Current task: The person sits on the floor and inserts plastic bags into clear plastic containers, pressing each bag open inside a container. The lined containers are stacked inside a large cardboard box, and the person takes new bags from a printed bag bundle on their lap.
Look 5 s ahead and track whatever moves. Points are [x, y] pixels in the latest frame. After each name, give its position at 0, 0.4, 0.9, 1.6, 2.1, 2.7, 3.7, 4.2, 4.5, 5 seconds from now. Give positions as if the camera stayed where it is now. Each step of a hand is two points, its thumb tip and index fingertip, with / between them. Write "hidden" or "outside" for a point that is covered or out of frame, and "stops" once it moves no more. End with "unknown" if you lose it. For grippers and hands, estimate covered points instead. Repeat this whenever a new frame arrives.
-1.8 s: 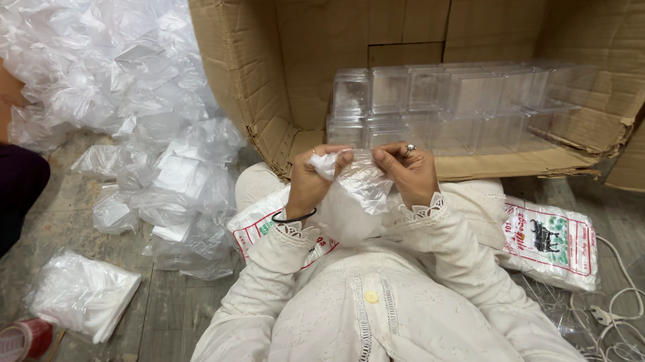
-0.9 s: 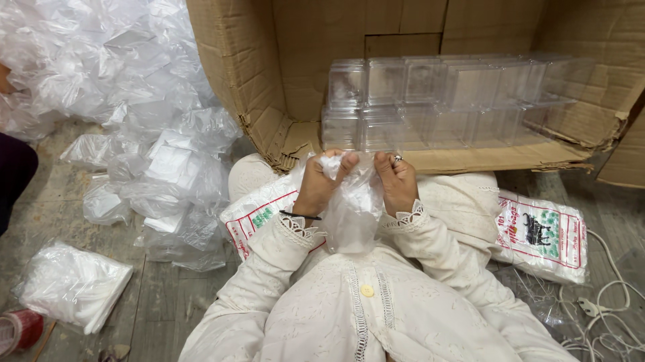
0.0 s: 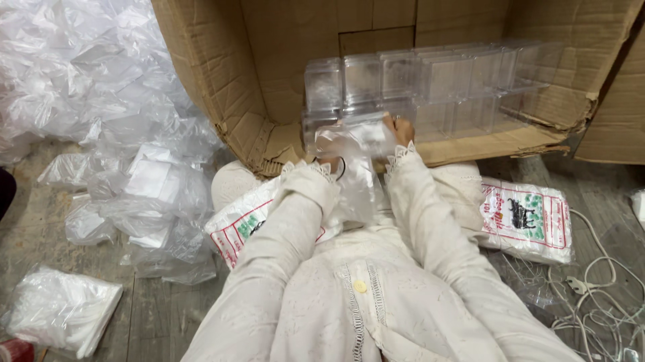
bunch of thin clear plastic bags: [355, 191] [351, 202] [270, 219] [156, 218] [294, 171] [315, 189] [331, 205] [303, 217] [351, 189] [314, 232]
clear plastic container: [363, 139] [358, 141] [287, 228] [131, 161] stops
clear plastic container: hidden hidden hidden [449, 79] [361, 134] [357, 129] [357, 129] [357, 129] [359, 140] [336, 218]
left hand: [348, 120]/[342, 124] [334, 142]/[337, 143] [245, 184]/[267, 188] [119, 166]/[127, 166] [305, 123]/[310, 116] [323, 152]/[316, 165] [343, 163]/[334, 175] [317, 170]/[325, 166] [340, 117]/[328, 117] [336, 189]/[344, 194]
right hand: [380, 107]/[386, 125] [380, 140]/[381, 145] [341, 140]/[343, 136] [426, 85]/[456, 54] [349, 131]/[360, 109] [339, 156]/[337, 162] [358, 159]/[353, 159] [383, 172]/[378, 163] [376, 115]/[376, 115] [362, 136]/[355, 138]

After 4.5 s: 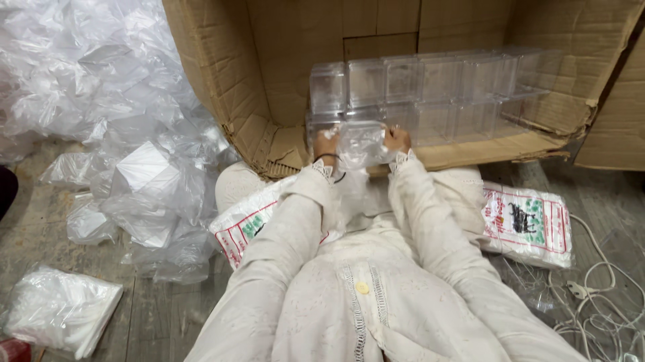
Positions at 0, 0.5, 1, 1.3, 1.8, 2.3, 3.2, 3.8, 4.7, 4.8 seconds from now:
bunch of thin clear plastic bags: [353, 191] [317, 234] [166, 240] [161, 229] [323, 171] [336, 186] [367, 179] [310, 242] [124, 222] [155, 212]
clear plastic container: [362, 143] [340, 219] [152, 198] hidden hidden hidden hidden hidden hidden hidden
clear plastic container: hidden hidden [490, 88] [488, 86] [368, 132] [365, 128] [380, 135] [336, 215] [243, 275] [231, 282]
clear plastic container: hidden hidden hidden hidden hidden hidden hidden hidden [504, 75] [432, 110]
left hand: [343, 120]/[331, 120] [340, 191]/[347, 196] [128, 196]/[143, 209] [152, 190]/[109, 195] [303, 126]/[312, 126] [327, 146]/[329, 147] [364, 118]/[364, 130] [319, 181]/[327, 183] [120, 194]/[96, 207] [133, 178]/[135, 177]
right hand: [379, 119]/[379, 118] [365, 139]/[358, 141] [463, 93]/[506, 61] [461, 94]/[509, 59] [354, 150]/[370, 116] [355, 143]/[352, 147] [401, 114]/[399, 132] [343, 143]/[340, 149] [476, 90]/[520, 52] [408, 129]/[433, 90]

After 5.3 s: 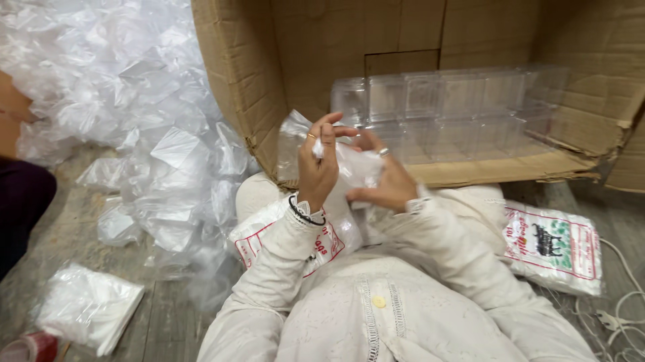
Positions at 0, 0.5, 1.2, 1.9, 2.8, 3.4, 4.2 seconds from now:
bunch of thin clear plastic bags: [328, 171] [325, 175] [329, 175] [340, 202] [350, 221] [337, 213] [331, 249]
clear plastic container: [371, 161] [383, 148] [383, 148] [383, 148] [383, 148] [383, 148] [347, 233]
left hand: [327, 126]/[339, 113] [321, 146]/[327, 158] [347, 165]/[340, 162] [344, 172]/[339, 179] [355, 193]/[354, 191] [339, 169]/[345, 166] [339, 193]/[361, 201]
right hand: [355, 197]/[364, 141] [335, 195]/[335, 174] [363, 156]/[360, 157] [368, 169]/[366, 172] [372, 185]/[367, 195] [401, 178]/[400, 170] [370, 150]/[368, 167]

